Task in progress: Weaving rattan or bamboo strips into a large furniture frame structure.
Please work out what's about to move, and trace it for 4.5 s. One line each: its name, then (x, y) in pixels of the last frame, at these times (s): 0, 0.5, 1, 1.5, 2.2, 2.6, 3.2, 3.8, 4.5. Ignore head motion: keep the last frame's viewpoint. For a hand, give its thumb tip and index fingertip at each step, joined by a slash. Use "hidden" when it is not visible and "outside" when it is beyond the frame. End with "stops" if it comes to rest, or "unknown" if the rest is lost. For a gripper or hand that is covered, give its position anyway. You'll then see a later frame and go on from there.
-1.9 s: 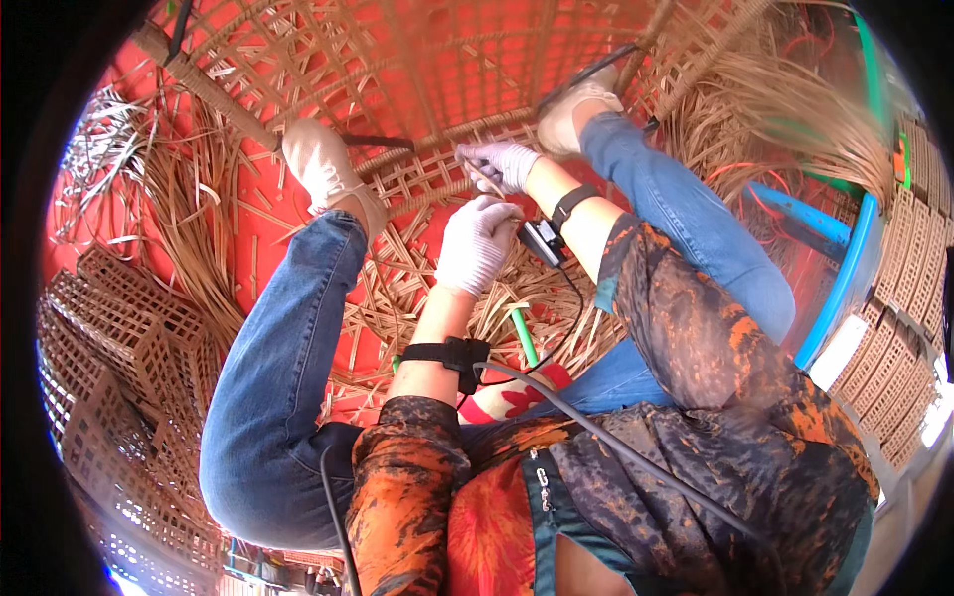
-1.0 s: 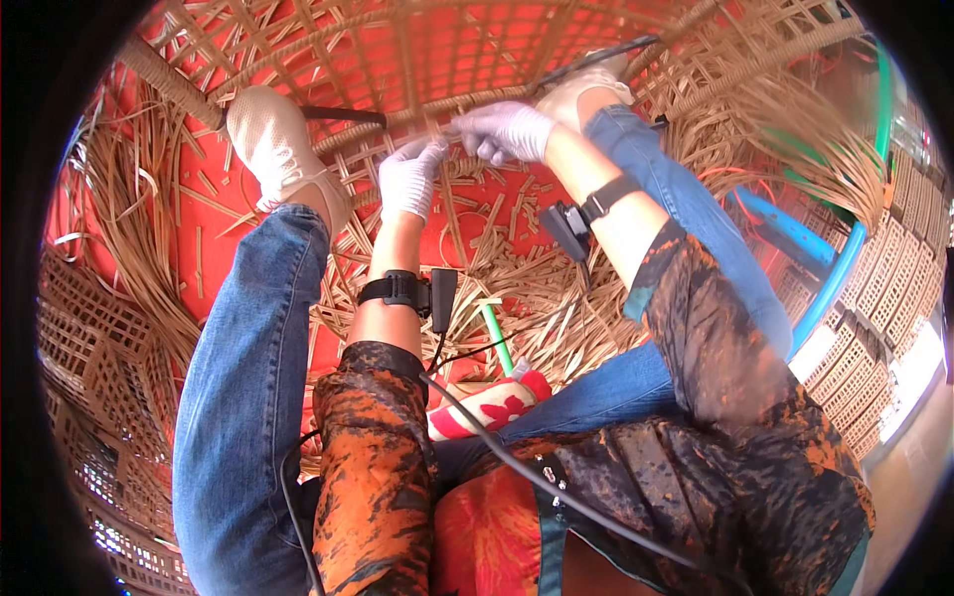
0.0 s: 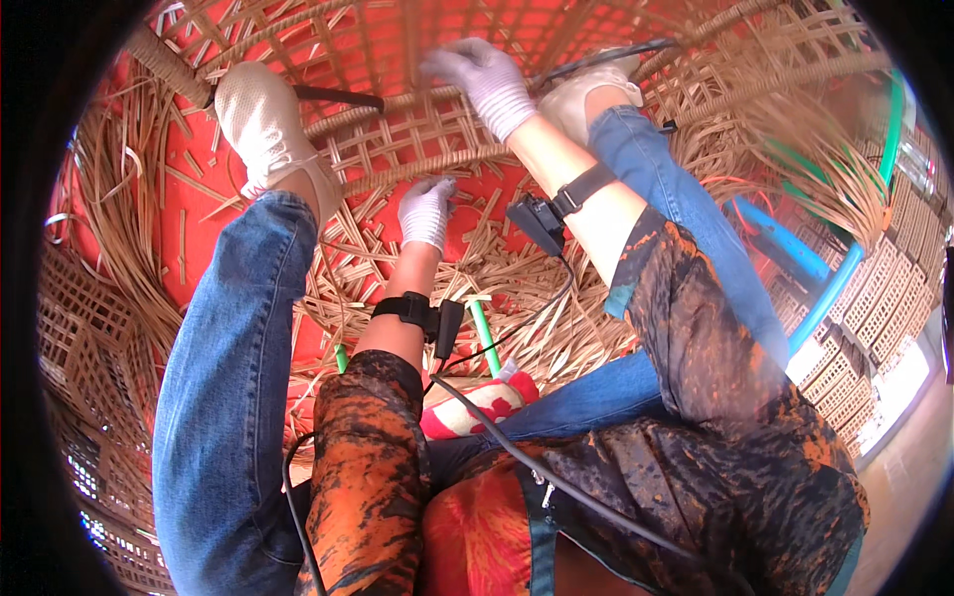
long tan rattan strip: (428, 127) (419, 107) (429, 100) (440, 119) (428, 93) (429, 91) (400, 104) (428, 177) (435, 178)
left hand: (448, 180)/(451, 179) (422, 172)/(424, 175) (417, 169)/(419, 171) (419, 176)/(417, 178) (413, 154)/(411, 147) (415, 145)/(416, 141) (422, 167)/(419, 152) (431, 224)/(422, 225) (436, 215)/(427, 214)
right hand: (439, 56)/(438, 52) (454, 68)/(447, 70) (457, 74)/(452, 75) (459, 102)/(461, 108) (444, 61)/(452, 59) (446, 58)/(453, 57) (410, 79)/(420, 75) (437, 103)/(442, 100) (431, 88)/(436, 77)

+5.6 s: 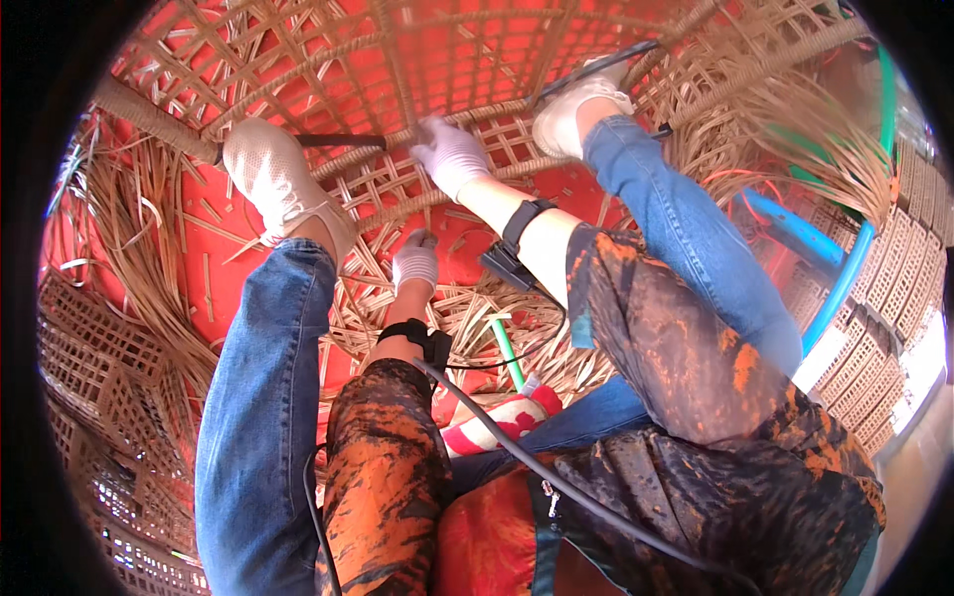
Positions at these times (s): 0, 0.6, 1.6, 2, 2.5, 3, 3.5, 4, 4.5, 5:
long tan rattan strip: (425, 221) (431, 207) outside hidden hidden hidden hidden hidden hidden hidden
left hand: (433, 237)/(429, 232) (440, 234)/(431, 233) (411, 248)/(401, 238) unknown
right hand: (420, 147)/(430, 126) (408, 132)/(424, 131) unknown

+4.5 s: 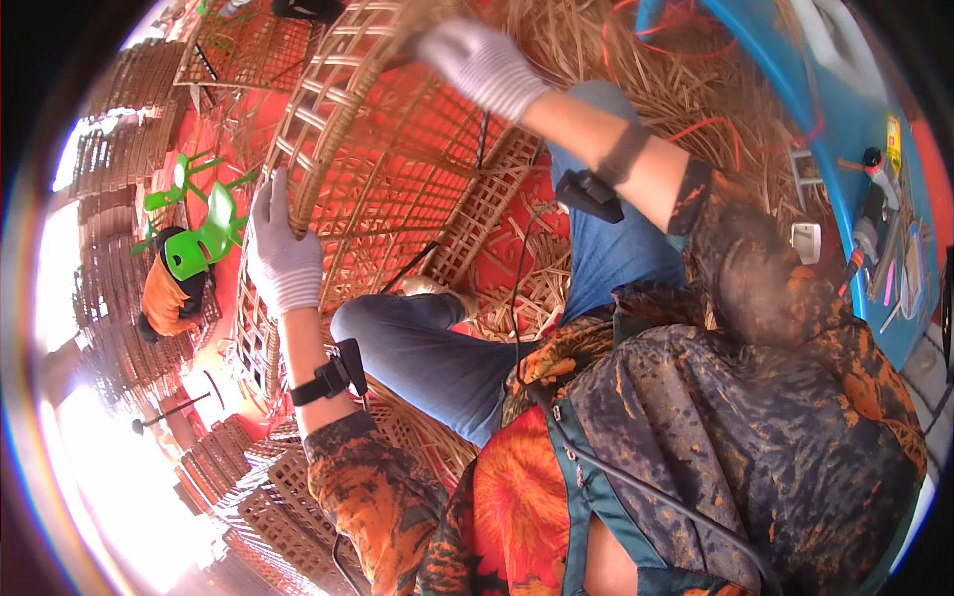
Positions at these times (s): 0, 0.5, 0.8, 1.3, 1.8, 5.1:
large woven rattan furniture frame: (385, 186) (383, 195) (386, 203) (395, 214) stops
left hand: (302, 222)/(281, 168) (314, 251)/(291, 187) (326, 273)/(291, 217) (404, 214)/(401, 210) (432, 201)/(441, 196) (374, 288)/(377, 277)
right hand: (433, 40)/(434, 38) (384, 124)/(394, 121) (398, 155)/(409, 164) (451, 185)/(466, 192) (420, 165)/(428, 160) unknown

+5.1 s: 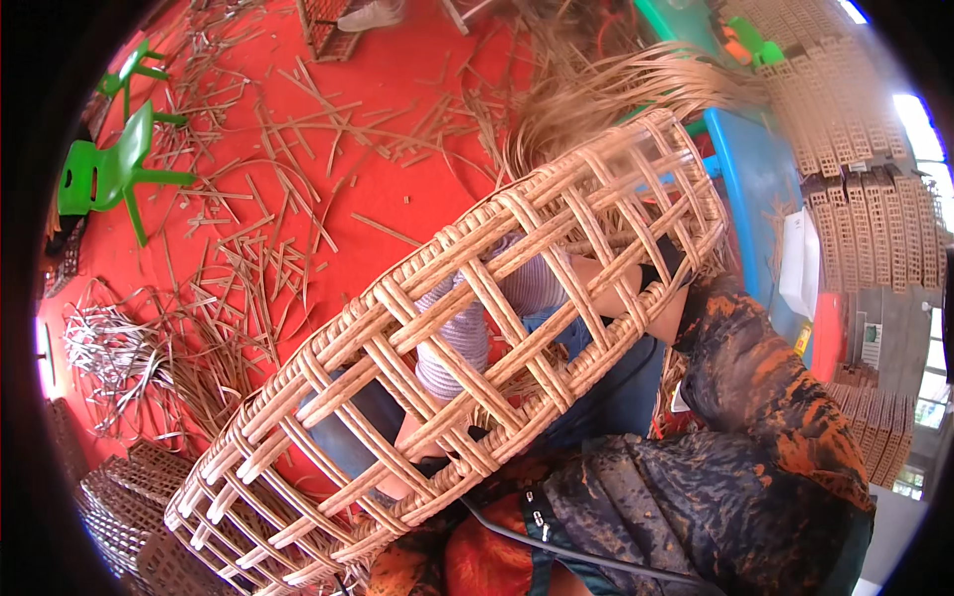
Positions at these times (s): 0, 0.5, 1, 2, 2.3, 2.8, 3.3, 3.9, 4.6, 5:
large woven rattan furniture frame: (455, 335) (455, 335) (455, 335) (370, 260) (359, 270) (368, 226) (356, 191) stops
long tan rattan strip: hidden hidden hidden (618, 421) (514, 582) outside (625, 537) (569, 399) (473, 126) (513, 85)
left hand: (437, 443)/(431, 418) (442, 429)/(434, 403) (528, 417)/(528, 387) (312, 504)/(238, 440) (274, 507)/(225, 445) (228, 520)/(199, 454) (527, 568)/(506, 523) (564, 408)/(582, 403) (439, 111)/(413, 114) (474, 84)/(456, 82)

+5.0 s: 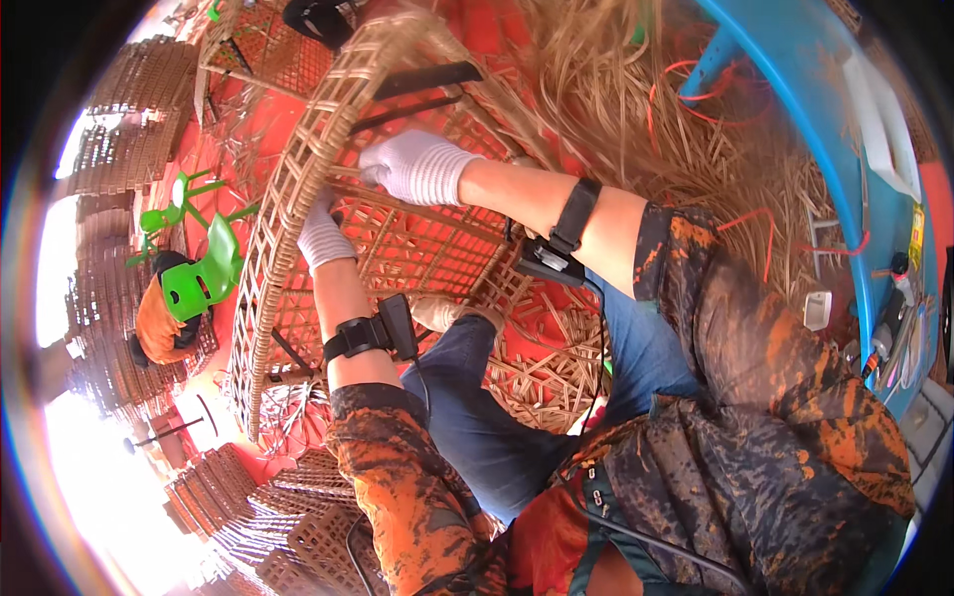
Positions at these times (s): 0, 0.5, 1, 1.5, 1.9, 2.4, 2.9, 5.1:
long tan rattan strip: (347, 173) (355, 156) (359, 164) (355, 163) (355, 179) (360, 200) (317, 293) (381, 160)
left hand: (337, 183)/(334, 183) (332, 148)/(324, 185) (335, 164)/(329, 182) (329, 165)/(328, 172) (315, 180)/(316, 181) (322, 192)/(314, 196) (337, 191)/(328, 187) (284, 207)/(288, 202)
right hand: (377, 168)/(378, 170) (389, 164)/(392, 165) (390, 167)/(397, 172) (382, 168)/(391, 176) (373, 193)/(378, 194) (364, 226)/(371, 220) (364, 295)/(361, 290) (517, 143)/(526, 139)

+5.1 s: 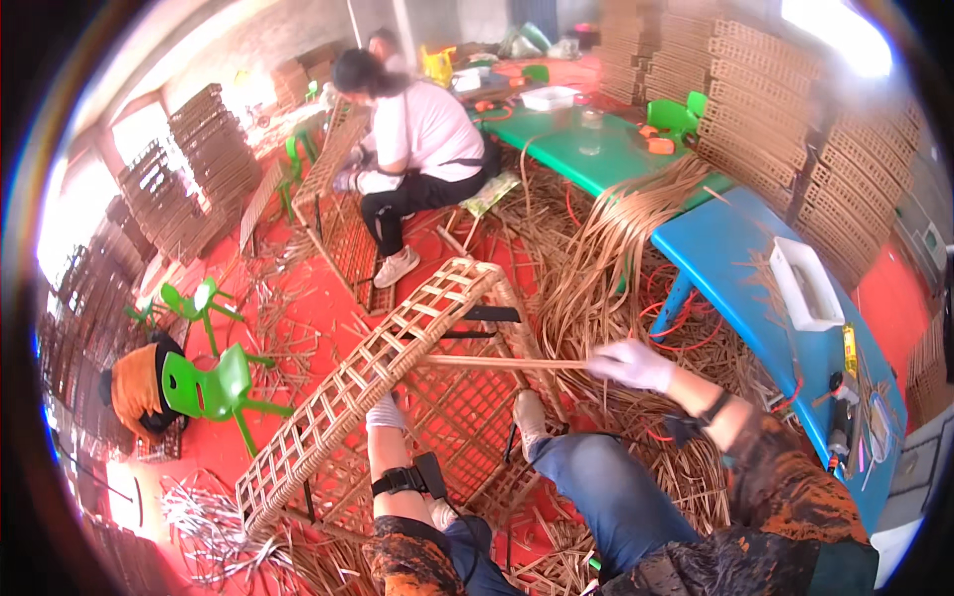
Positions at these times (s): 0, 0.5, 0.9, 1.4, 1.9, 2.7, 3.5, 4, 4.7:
long tan rattan strip: (507, 362) (574, 402) (424, 371) (424, 387) (427, 458) (452, 449) (468, 522) (529, 387) (532, 442)
left hand: (385, 367)/(384, 365) (397, 390)/(389, 387) (398, 362)/(398, 360) (391, 374)/(394, 373) (395, 397)/(389, 397) (396, 372)/(386, 364) (433, 363)/(436, 362) (453, 354)/(442, 356) (437, 369)/(436, 365)
right hand: (591, 367)/(589, 366) (637, 409)/(635, 400) (425, 370)/(423, 362) (426, 367)/(427, 360) (444, 468)/(447, 460) (485, 437)/(492, 429) (439, 361)/(434, 357) (559, 424)/(568, 418) (722, 477)/(723, 470)

